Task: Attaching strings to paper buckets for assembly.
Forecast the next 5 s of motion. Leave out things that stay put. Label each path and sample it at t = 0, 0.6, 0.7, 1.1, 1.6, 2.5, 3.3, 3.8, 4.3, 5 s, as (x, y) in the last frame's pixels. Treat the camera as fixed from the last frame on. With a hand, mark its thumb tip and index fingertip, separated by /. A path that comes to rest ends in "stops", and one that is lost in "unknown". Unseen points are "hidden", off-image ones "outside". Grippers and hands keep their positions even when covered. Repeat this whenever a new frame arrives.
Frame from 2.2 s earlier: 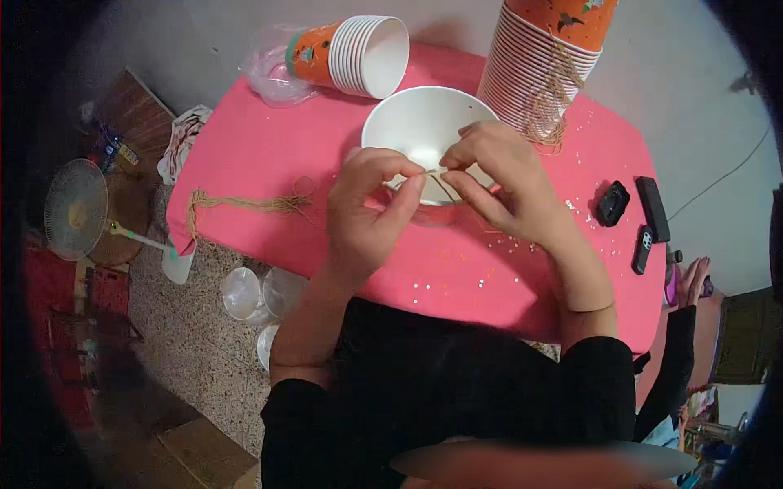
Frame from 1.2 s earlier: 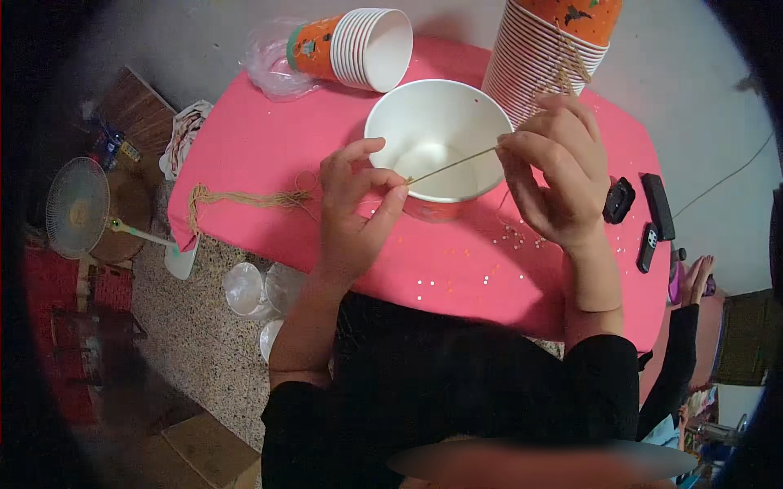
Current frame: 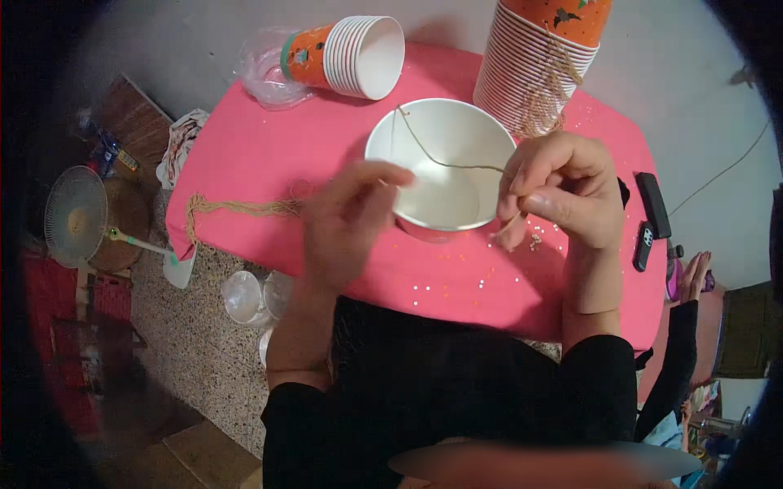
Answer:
orange paper bucket with white inside: (440, 167) (442, 170) (442, 169) (438, 166) (472, 149) (470, 149) (470, 151) (472, 152) (473, 151) (466, 151)
piece of tan twine: (462, 166) (450, 156) (453, 161) (392, 184) (409, 153) (415, 156) (415, 159) (416, 160) (417, 155) (420, 174)
left hand: (388, 193)/(399, 187) (397, 236)/(412, 220) (388, 249)/(408, 230) (328, 223)/(339, 201) (391, 222)/(391, 217) (425, 219)/(423, 215) (428, 206)/(422, 206) (433, 201)/(426, 201) (434, 205)/(429, 200) (426, 200)/(418, 159)
right hand: (528, 202)/(517, 191) (499, 130)/(489, 121) (480, 139)/(471, 129) (499, 221)/(480, 202) (460, 211)/(450, 188) (451, 217)/(451, 203) (466, 180)/(465, 173) (462, 187)/(456, 178) (462, 183)/(459, 177) (492, 186)/(485, 185)

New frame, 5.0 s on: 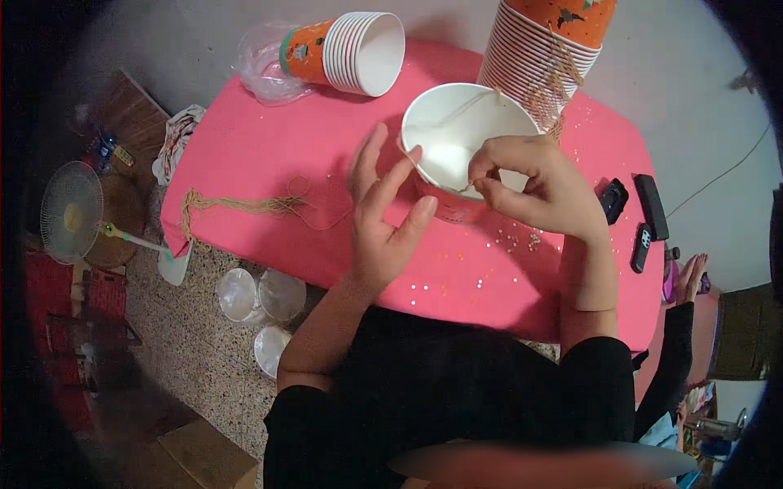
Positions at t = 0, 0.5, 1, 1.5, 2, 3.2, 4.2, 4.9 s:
piece of tan twine: (422, 171) (444, 187) (442, 185) (439, 187) (436, 187) (432, 181) (417, 171) (421, 183)
left hand: (426, 198)/(420, 156) (402, 176)/(404, 169) (435, 194)/(433, 188) (436, 193)/(429, 183) (420, 189)/(428, 181) (418, 181)/(427, 177) (412, 185)/(423, 196) (420, 197)/(413, 181)
right hand: (495, 185)/(488, 183) (488, 177)/(485, 176) (453, 166)/(453, 170) (448, 177)/(450, 175) (454, 187)/(452, 183) (449, 185)/(444, 176) (448, 183)/(422, 165) (437, 188)/(436, 176)

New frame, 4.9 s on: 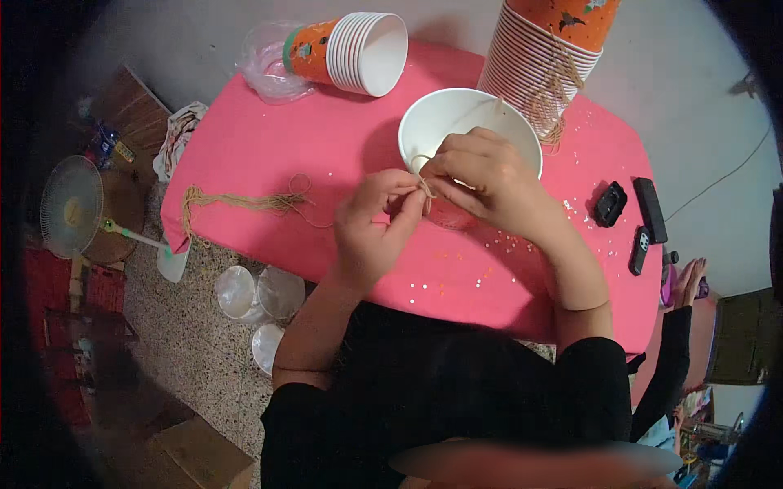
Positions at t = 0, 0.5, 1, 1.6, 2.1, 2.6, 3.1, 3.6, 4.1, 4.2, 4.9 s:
left hand: (421, 195)/(414, 179) (416, 190)/(418, 179) (406, 191)/(405, 182) (419, 189)/(417, 174) (420, 195)/(426, 177) (415, 194)/(411, 191) (417, 191)/(419, 192) (415, 187)/(420, 190) (410, 189)/(418, 188) (412, 190)/(420, 190) (423, 199)/(421, 199)
right hand: (438, 187)/(438, 175) (442, 187)/(445, 178) (440, 191)/(442, 180) (445, 194)/(440, 179) (443, 192)/(444, 182) (445, 188)/(446, 178) (450, 190)/(450, 180) (441, 204)/(442, 189) (441, 196)/(440, 190) (441, 196)/(443, 191) (443, 203)/(439, 191)

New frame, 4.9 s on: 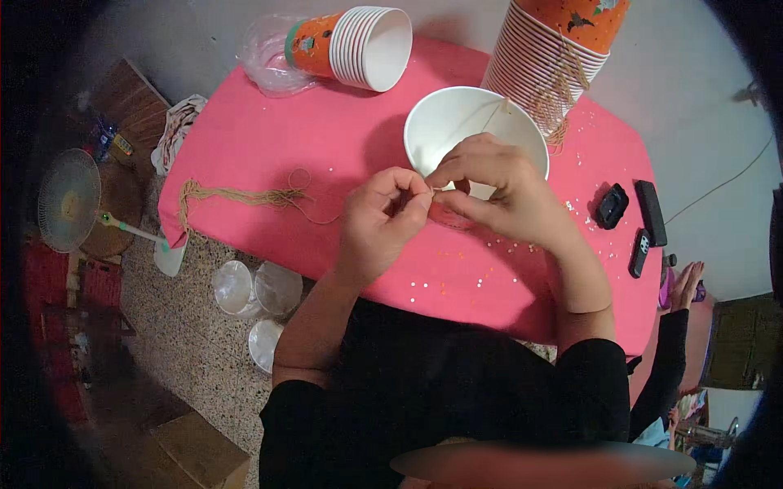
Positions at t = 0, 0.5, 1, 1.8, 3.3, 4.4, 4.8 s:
piece of tan twine: (436, 189) (434, 181) (429, 180) (428, 181) (417, 185) (429, 188) (442, 184)
left hand: (426, 197)/(424, 197) (425, 190)/(425, 190) (414, 186)/(418, 180) (410, 185)/(417, 183) (395, 190)/(399, 187) (404, 179)/(411, 178) (424, 194)/(431, 189)
right hand: (447, 202)/(444, 189) (443, 192)/(447, 180) (443, 188)/(443, 179) (447, 185)/(452, 180) (441, 193)/(440, 188) (449, 185)/(440, 172) (456, 186)/(456, 177)

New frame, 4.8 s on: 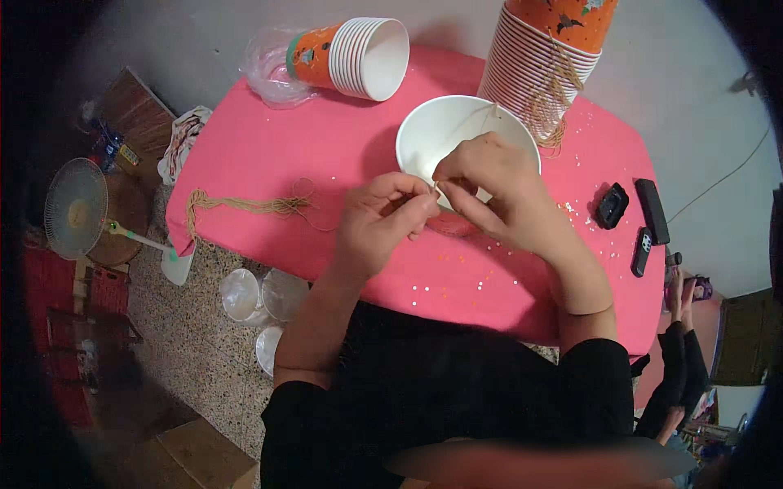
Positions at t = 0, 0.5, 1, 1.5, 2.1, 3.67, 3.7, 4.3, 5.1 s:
orange paper bucket with white inside: (466, 159) (455, 165) (468, 160) (438, 176) (637, 24) (558, 16) stops
orange paper bucket with white inside: (383, 59) (383, 59) (383, 59) (383, 59) (383, 59) (383, 59) (383, 59) (383, 59) (375, 78)
piece of tan twine: (438, 189) (460, 176) (488, 212) (432, 156) hidden hidden hidden hidden hidden
left hand: (421, 200)/(428, 195) (418, 203)/(419, 194) (430, 210)/(428, 195) (357, 152)/(354, 149) (400, 163)/(402, 155) (404, 178)/(404, 174) (405, 177)/(405, 173) (390, 167)/(390, 156) (364, 152)/(352, 115)
right hand: (451, 191)/(450, 182) (493, 175)/(493, 151) (534, 215)/(530, 212) (519, 241)/(494, 185) unknown

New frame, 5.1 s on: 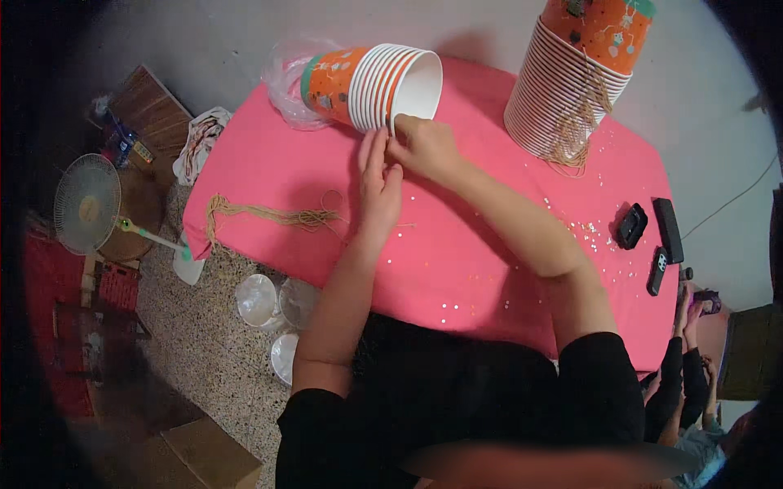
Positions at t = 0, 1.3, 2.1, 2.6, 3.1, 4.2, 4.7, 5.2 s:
orange paper bucket with white inside: (414, 93) (489, 179) (500, 178) (505, 182) (505, 187) (500, 178) (506, 178) (515, 180)
piece of tan twine: (343, 235) (343, 235) (373, 235) (438, 223) (455, 229) (440, 212) (515, 180) (524, 212)
left hand: (396, 165)/(386, 128) (378, 223)/(377, 213) (362, 208)/(360, 197) (428, 224)/(429, 217) (452, 240)/(449, 235) (454, 209)/(448, 212) (427, 209)/(431, 200) (429, 229)/(445, 220)
right hand: (393, 138)/(405, 131) (510, 232)/(503, 220) (508, 228)/(503, 215) (486, 230)/(482, 211) (470, 236)/(475, 226) (476, 195)/(469, 188) (680, 126)/(666, 113) (738, 232)/(720, 232)

